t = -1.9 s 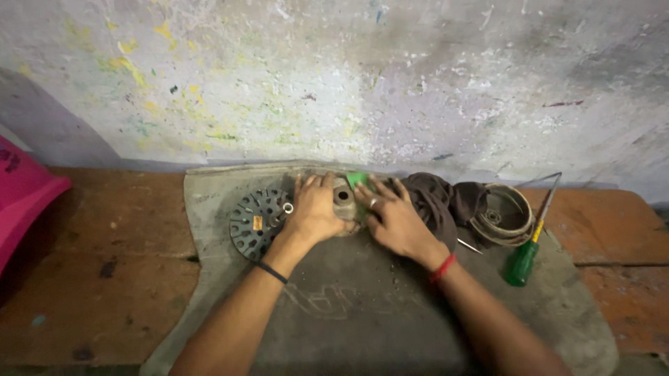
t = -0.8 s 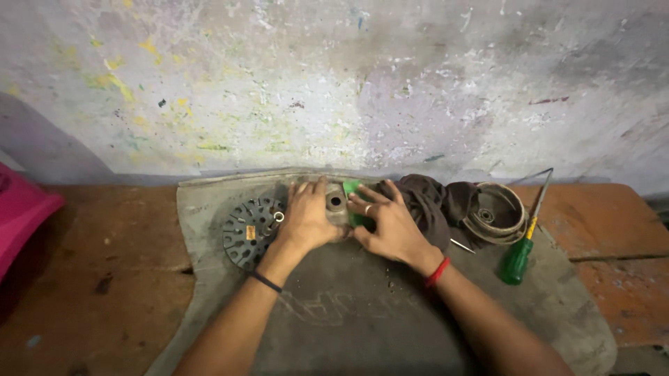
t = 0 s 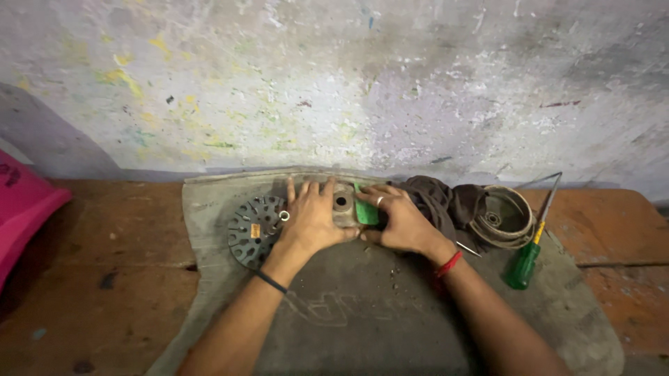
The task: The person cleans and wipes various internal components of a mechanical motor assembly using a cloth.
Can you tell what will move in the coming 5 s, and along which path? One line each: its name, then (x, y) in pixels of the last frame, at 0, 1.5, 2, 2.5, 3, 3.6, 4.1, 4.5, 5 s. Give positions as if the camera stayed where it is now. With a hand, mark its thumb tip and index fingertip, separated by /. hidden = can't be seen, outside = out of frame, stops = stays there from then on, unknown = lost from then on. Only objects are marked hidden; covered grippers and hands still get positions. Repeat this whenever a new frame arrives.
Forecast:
round metal motor end cover: (340, 207) (340, 209) (341, 210) (341, 210) (356, 191) (359, 203) (341, 199) (362, 208) (360, 201)
green-backed sandpaper piece: (366, 208) (351, 183) (361, 196) (365, 191) (420, 164) (384, 185) (381, 185) (423, 169) (406, 181)
left hand: (355, 234)/(329, 173) (355, 240)/(326, 174) (355, 239)/(325, 174) (360, 242)/(331, 172) (368, 208)/(335, 167) (359, 195)/(356, 175) (344, 192)/(337, 165) (348, 201)/(367, 188) (348, 198)/(357, 179)
right hand: (367, 237)/(358, 195) (358, 222)/(353, 194) (365, 228)/(360, 205) (372, 224)/(364, 193) (448, 163)/(444, 158) (384, 189)/(385, 179) (380, 196)/(386, 180) (425, 170)/(435, 165) (408, 181)/(407, 170)

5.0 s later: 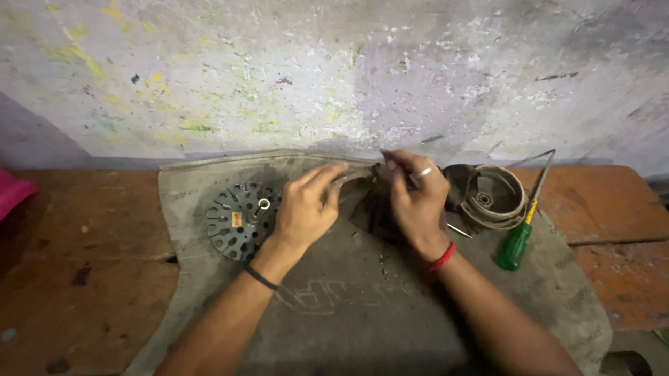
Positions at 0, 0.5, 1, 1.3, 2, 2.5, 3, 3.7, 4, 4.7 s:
round metal motor end cover: (347, 188) (338, 187) (335, 192) (337, 194) (335, 180) (336, 197) (338, 181) (335, 192) (333, 187) (337, 198)
green-backed sandpaper piece: (395, 165) (335, 163) (325, 176) (325, 176) (339, 156) (323, 181) (344, 153) (328, 171) (334, 163) (323, 179)
left hand: (334, 184)/(343, 165) (337, 180)/(332, 170) (333, 177)/(331, 167) (331, 172)/(328, 160) (338, 172)/(327, 161) (330, 172)/(327, 158) (340, 173)/(331, 162) (333, 173)/(331, 160) (337, 175)/(329, 173) (332, 176)/(331, 164)
right hand: (397, 165)/(396, 153) (361, 175)/(338, 159) (363, 188)/(335, 168) (364, 188)/(336, 168) (366, 176)/(347, 157) (359, 189)/(334, 173) (368, 172)/(351, 152) (359, 185)/(340, 167) (364, 185)/(346, 163) (359, 188)/(334, 170)

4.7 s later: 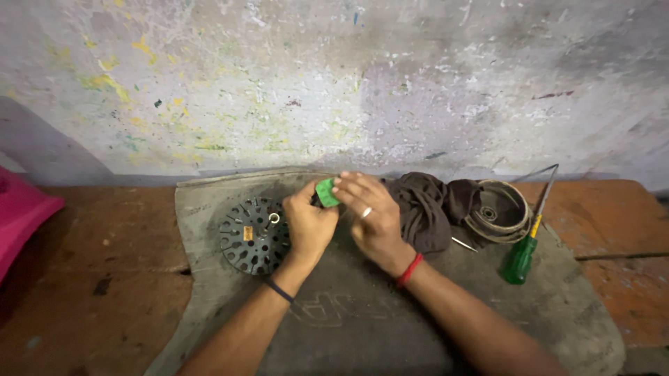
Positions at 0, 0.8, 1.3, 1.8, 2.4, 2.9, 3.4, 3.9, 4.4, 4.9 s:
round metal motor end cover: (342, 210) (343, 195) (346, 193) (355, 195) (343, 202) (347, 199) (351, 197) (344, 204) (340, 196) (345, 200)
green-backed sandpaper piece: (328, 192) (351, 171) (365, 169) (375, 168) (342, 188) (341, 194) (370, 173) (357, 193) (357, 175) (358, 175)
left hand: (338, 189)/(336, 178) (346, 189)/(338, 174) (340, 188)/(339, 169) (350, 200)/(345, 173) (352, 197)/(350, 176) (353, 200)/(355, 173) (358, 202)/(350, 174) (353, 200)/(350, 185) (347, 197)/(343, 173) (353, 199)/(350, 182)
right hand: (363, 200)/(339, 184) (373, 186)/(359, 167) (376, 179)/(374, 167) (383, 180)/(374, 159) (341, 203)/(347, 186) (338, 205)/(339, 186) (358, 175)/(358, 158) (345, 203)/(343, 182) (349, 185)/(350, 162) (346, 193)/(340, 174)

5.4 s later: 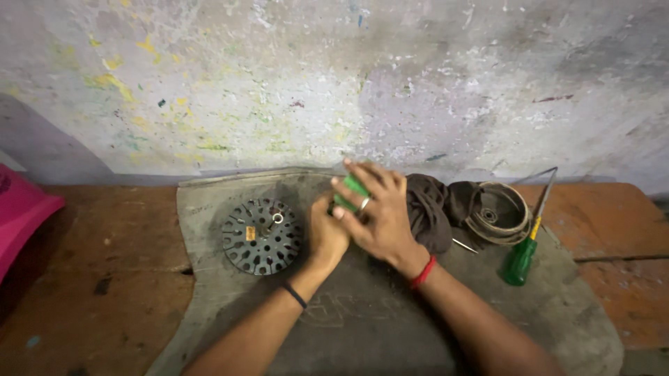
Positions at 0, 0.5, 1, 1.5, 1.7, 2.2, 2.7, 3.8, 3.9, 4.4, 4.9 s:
green-backed sandpaper piece: (352, 191) (358, 169) (349, 188) (355, 179) (368, 166) (350, 186) (366, 168) (355, 180) (363, 167) (354, 184) (364, 181)
right hand: (341, 205)/(338, 177) (351, 184)/(342, 165) (340, 207)/(334, 180) (349, 192)/(340, 169) (361, 178)/(352, 161) (336, 208)/(329, 187) (358, 183)/(350, 164) (345, 197)/(335, 178) (354, 186)/(345, 166) (341, 206)/(333, 184) (353, 197)/(346, 177)

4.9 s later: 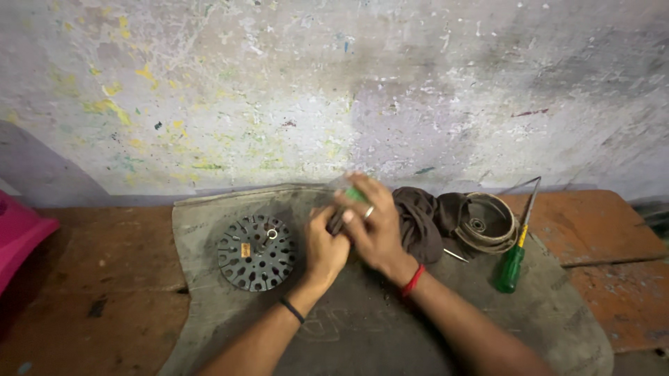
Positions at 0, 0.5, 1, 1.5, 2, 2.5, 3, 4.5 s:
round metal motor end cover: (340, 219) (342, 214) (338, 217) (337, 218) (341, 214) (336, 220) (345, 215) (355, 214)
green-backed sandpaper piece: (355, 195) (358, 189) (355, 193) (354, 203) (358, 188) (352, 207) (359, 189) (377, 189)
left hand: (346, 218)/(344, 209) (344, 219)/(342, 196) (345, 219)/(343, 204) (352, 217)/(340, 196) (347, 219)/(342, 206) (347, 214)/(342, 207) (348, 221)/(347, 204) (354, 229)/(357, 191)
right hand: (346, 211)/(339, 192) (354, 200)/(344, 186) (345, 208)/(337, 196) (342, 214)/(335, 196) (350, 203)/(341, 191) (337, 221)/(333, 209) (351, 198)/(347, 190) (378, 186)/(370, 182)

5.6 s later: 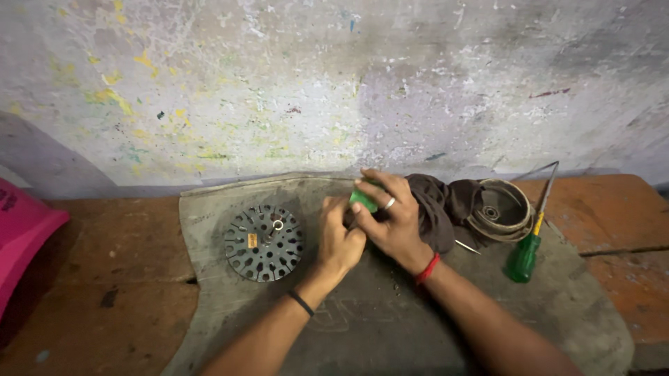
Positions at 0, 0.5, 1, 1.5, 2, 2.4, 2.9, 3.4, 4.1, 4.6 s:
round metal motor end cover: (355, 213) (358, 205) (350, 207) (340, 208) (348, 201) (342, 202) (343, 204) (341, 209) (345, 206) (345, 200)
green-backed sandpaper piece: (365, 197) (384, 181) (367, 191) (354, 199) (362, 178) (359, 188) (360, 182) (358, 192) (366, 185) (363, 178)
left hand: (361, 214)/(362, 197) (356, 217)/(357, 187) (357, 210)/(354, 197) (352, 205)/(346, 182) (349, 209)/(347, 181) (344, 206)/(349, 183) (347, 214)/(348, 193) (351, 207)/(350, 192) (351, 205)/(351, 189) (347, 211)/(347, 189)
right hand: (357, 207)/(359, 187) (384, 183)/(383, 172) (355, 206)/(360, 183) (346, 223)/(345, 200) (366, 184)/(364, 171) (353, 197)/(355, 173) (353, 199)/(348, 176) (350, 210)/(341, 189) (357, 198)/(352, 180) (357, 194)/(349, 179)

